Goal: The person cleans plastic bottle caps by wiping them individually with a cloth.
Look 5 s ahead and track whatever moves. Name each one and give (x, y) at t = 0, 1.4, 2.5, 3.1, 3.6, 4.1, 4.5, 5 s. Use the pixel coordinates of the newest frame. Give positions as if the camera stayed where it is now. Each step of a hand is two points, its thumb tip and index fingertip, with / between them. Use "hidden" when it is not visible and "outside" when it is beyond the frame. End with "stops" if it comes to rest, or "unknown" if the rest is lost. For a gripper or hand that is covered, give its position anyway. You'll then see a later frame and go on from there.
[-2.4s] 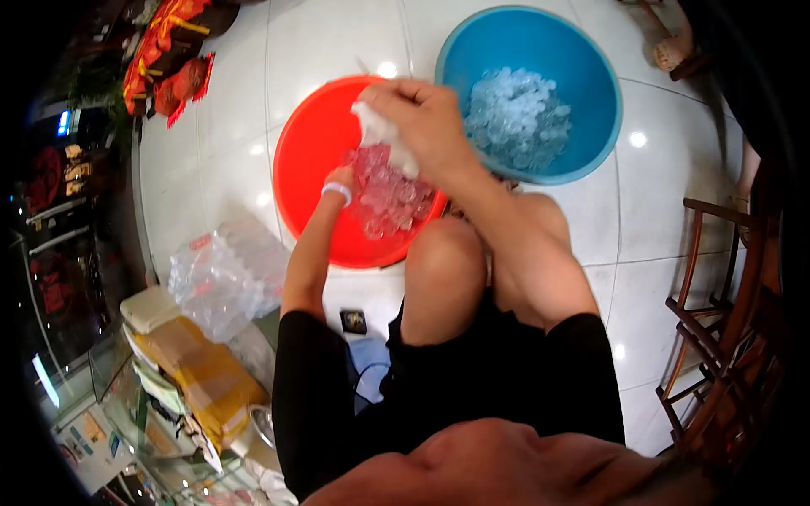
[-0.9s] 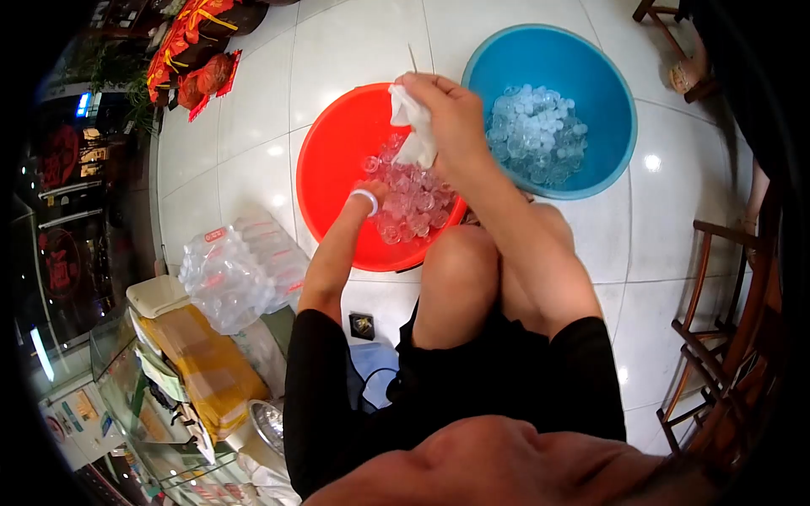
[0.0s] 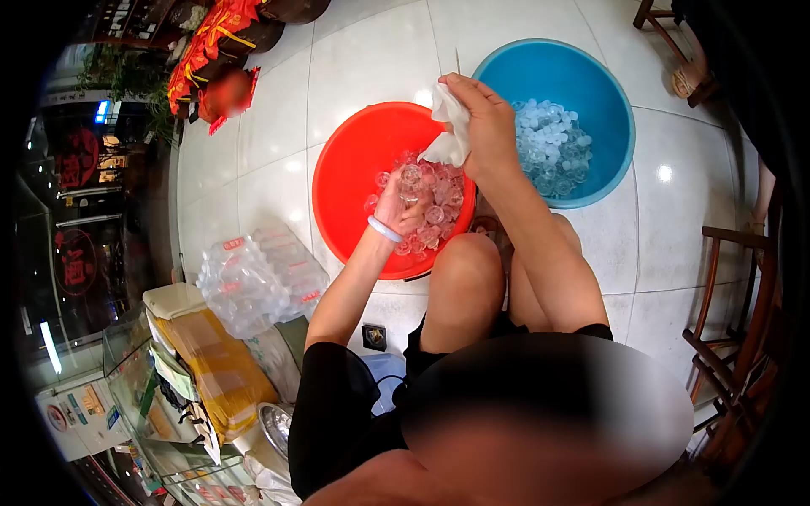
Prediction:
white wiping cloth: (448, 126) (589, 173) (597, 149) (529, 151) (481, 141) (465, 146) (473, 151) (470, 142)
thin wooden toothpick: (458, 61) hidden (624, 77) (558, 75) (504, 72) (477, 76) (486, 85) (481, 79)
clear plastic bottle cap: (411, 180) (539, 114) hidden hidden hidden hidden hidden hidden
left hand: (399, 167)/(429, 179) (543, 130)/(539, 109) (425, 115)/(422, 123) (411, 154)/(411, 149) (427, 150)/(427, 152) (414, 157)/(415, 154) (432, 152)/(427, 150) (433, 141)/(435, 140)
right hand: (453, 78)/(447, 79) (586, 133)/(575, 137) (614, 98)/(606, 104) (555, 93)/(550, 106) (508, 90)/(496, 104) (480, 96)/(469, 109) (489, 103)/(478, 113) (486, 100)/(471, 107)

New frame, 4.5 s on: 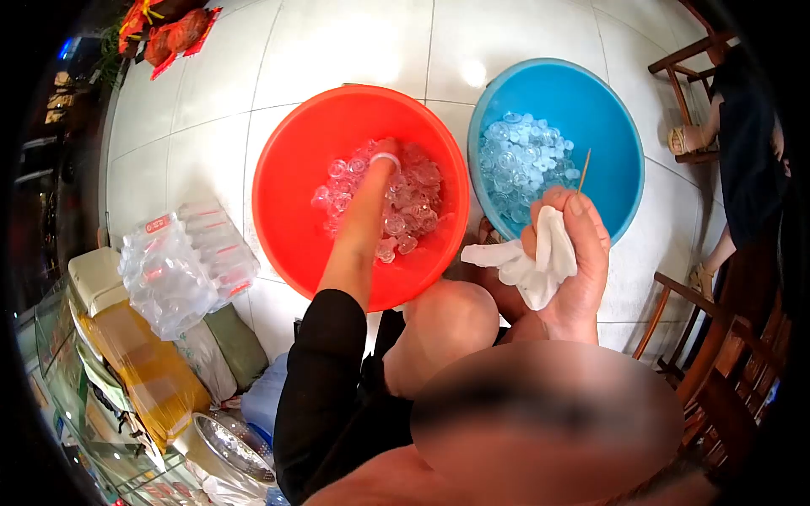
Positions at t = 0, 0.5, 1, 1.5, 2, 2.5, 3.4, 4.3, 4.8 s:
white wiping cloth: (533, 262) (528, 242) (449, 236) (425, 218) (420, 225) (402, 249) (380, 272) (355, 270) (368, 281)
thin wooden toothpick: (583, 172) (574, 154) (469, 136) (435, 127) (428, 135) (411, 153) (380, 200) (359, 247) (361, 247)
white plastic bottle cap: hidden hidden (339, 195) (327, 246) (328, 264) (320, 249) (350, 252) (322, 244) (337, 243)
left hand: (397, 151)/(392, 147) (401, 138)/(403, 137) (318, 190)/(352, 180) (326, 269)/(326, 223) (332, 288)/(322, 242) (311, 271)/(316, 225) (333, 268)/(345, 224) (320, 258)/(326, 214) (342, 261)/(346, 215)
right hand: (577, 200)/(557, 209) (568, 187)/(545, 188) (464, 169)/(447, 168) (430, 158)/(420, 154) (420, 170)/(407, 164) (404, 192)/(387, 184) (387, 238)/(379, 214) (381, 258)/(366, 245) (384, 262)/(385, 257)

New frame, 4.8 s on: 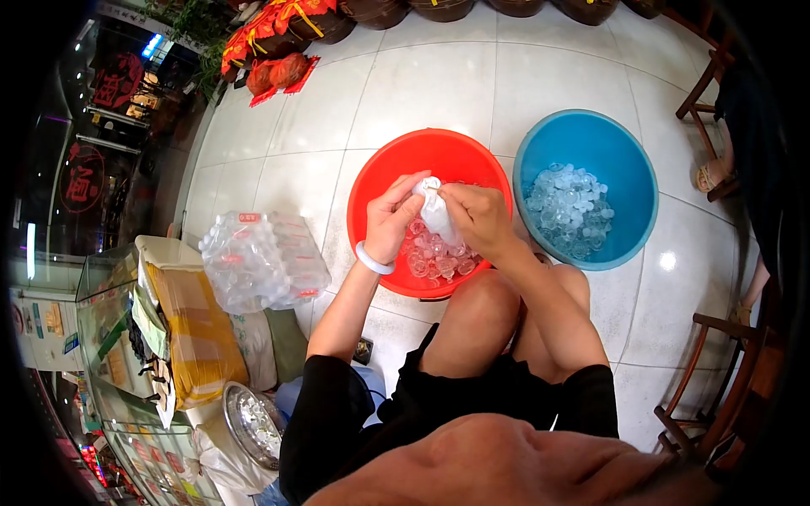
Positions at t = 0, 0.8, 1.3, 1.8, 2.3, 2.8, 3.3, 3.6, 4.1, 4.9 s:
white wiping cloth: (437, 211) (442, 221) (443, 214) (438, 208) (440, 213) (440, 215) (439, 234) (448, 227) (460, 237) (461, 232)
white plastic bottle cap: (421, 190) (425, 196) (428, 192) (416, 189) (424, 192) (424, 194) (425, 197) (424, 197) (432, 208) (422, 191)
left hand: (423, 199)/(428, 175) (430, 207)/(430, 181) (431, 205)/(431, 179) (412, 199)/(419, 175) (422, 202)/(426, 179) (425, 205)/(427, 180) (423, 207)/(431, 185) (409, 197)/(425, 185) (417, 201)/(432, 195) (411, 193)/(423, 186)
right hand: (447, 197)/(448, 200) (448, 198)/(453, 205) (451, 193)/(455, 199) (450, 190)/(447, 191) (449, 195)/(452, 198) (447, 199)/(447, 200) (449, 198)/(451, 199) (461, 187)/(461, 190) (452, 202)/(451, 206) (457, 202)/(457, 209)

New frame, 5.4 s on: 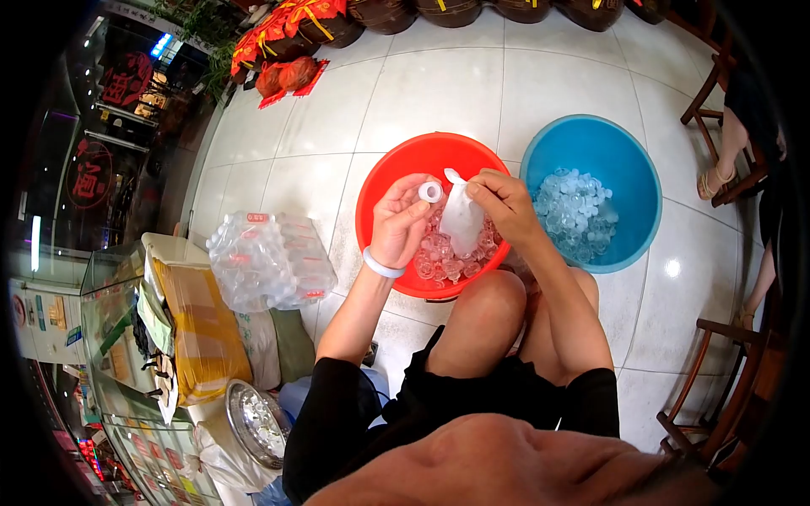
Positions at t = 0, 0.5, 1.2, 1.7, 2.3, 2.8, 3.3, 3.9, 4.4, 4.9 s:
white plastic bottle cap: (430, 192) (431, 196) (442, 201) (417, 190) (434, 197) (442, 196) stops
left hand: (423, 205)/(422, 177) (431, 213)/(427, 184) (444, 215)/(446, 189) (408, 199)/(415, 177) (425, 202)/(437, 182) (432, 199)/(444, 180) stops
right hand: (472, 190)/(470, 197) (464, 201)/(464, 200) (463, 203)/(462, 213) (477, 185)/(466, 192) (463, 199)/(455, 203) (468, 196)/(461, 199) (469, 202)/(472, 211) (471, 196)/(466, 200) (470, 201)/(470, 207) (473, 200)/(473, 207)

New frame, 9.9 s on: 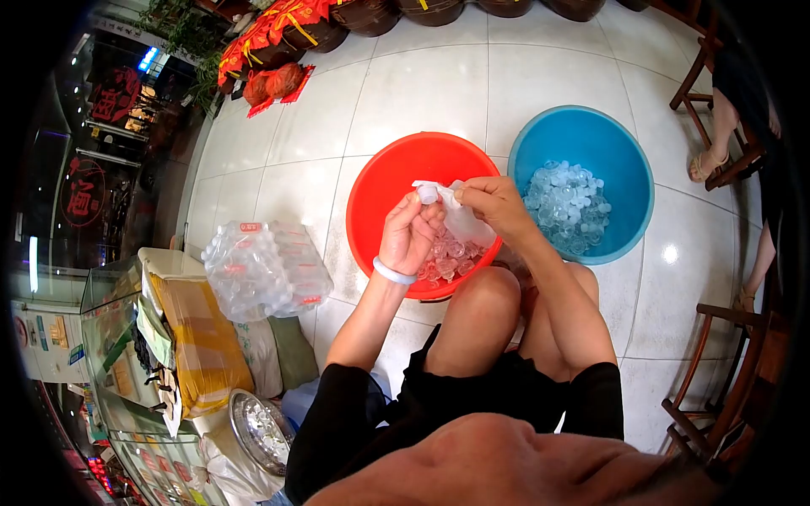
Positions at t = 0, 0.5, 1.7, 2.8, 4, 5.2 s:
white wiping cloth: (458, 215) (455, 214) (459, 221) (473, 203) (460, 214) (466, 211)
white plastic bottle cap: (427, 194) (431, 195) (434, 201) (425, 194) (429, 197) (440, 206)
left hand: (412, 198)/(422, 196) (425, 198)/(433, 185) (423, 203)/(433, 192) (411, 198)/(430, 177) (424, 205)/(421, 181) (439, 211)/(428, 178)
right hand: (461, 198)/(452, 204) (456, 201)/(452, 212) (460, 208)/(458, 219) (477, 180)/(482, 194) (459, 201)/(455, 212) (478, 181)/(468, 189)

